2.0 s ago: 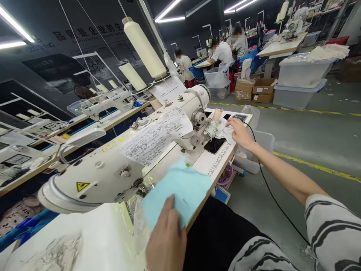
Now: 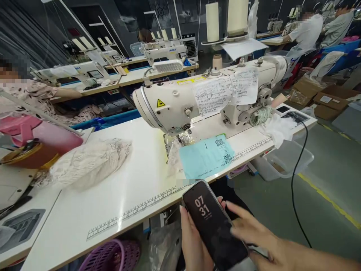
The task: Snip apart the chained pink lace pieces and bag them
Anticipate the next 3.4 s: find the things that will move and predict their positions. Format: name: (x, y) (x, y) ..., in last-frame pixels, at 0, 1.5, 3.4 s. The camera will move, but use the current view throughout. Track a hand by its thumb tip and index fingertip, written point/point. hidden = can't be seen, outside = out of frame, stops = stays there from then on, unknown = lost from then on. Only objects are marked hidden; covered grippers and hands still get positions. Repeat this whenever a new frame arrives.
black smartphone: (214, 224) (213, 215) (236, 198)
left hand: (189, 205)/(208, 195) (189, 195)/(204, 186) (209, 170)/(227, 167)
right hand: (250, 245)/(230, 228) (220, 196)/(210, 197) (245, 191)/(229, 179)

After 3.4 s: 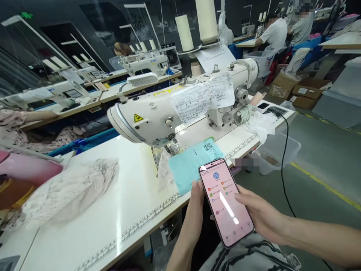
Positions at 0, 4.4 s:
light blue paper ticket: (195, 163) outside
left hand: (195, 178)/(216, 171) outside

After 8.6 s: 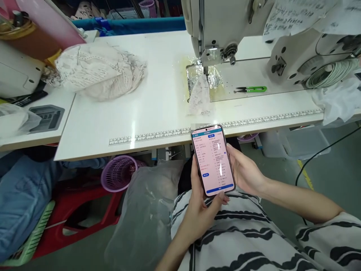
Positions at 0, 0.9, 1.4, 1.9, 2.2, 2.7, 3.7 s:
black smartphone: (213, 160) (214, 164) (212, 172) (212, 172) (213, 170) (221, 155) (218, 155)
left hand: (223, 190)/(192, 159) (225, 193)/(196, 161) (199, 167)/(193, 150) (196, 161)/(199, 150) (193, 161)/(194, 147) (226, 183)/(216, 160) (230, 186)/(199, 153)
right hand: (224, 145)/(209, 146) (215, 166)/(210, 154) (216, 177)/(206, 160) (217, 179)/(206, 161) (217, 172)/(208, 158) (225, 159)/(219, 146) (231, 145)/(217, 146)

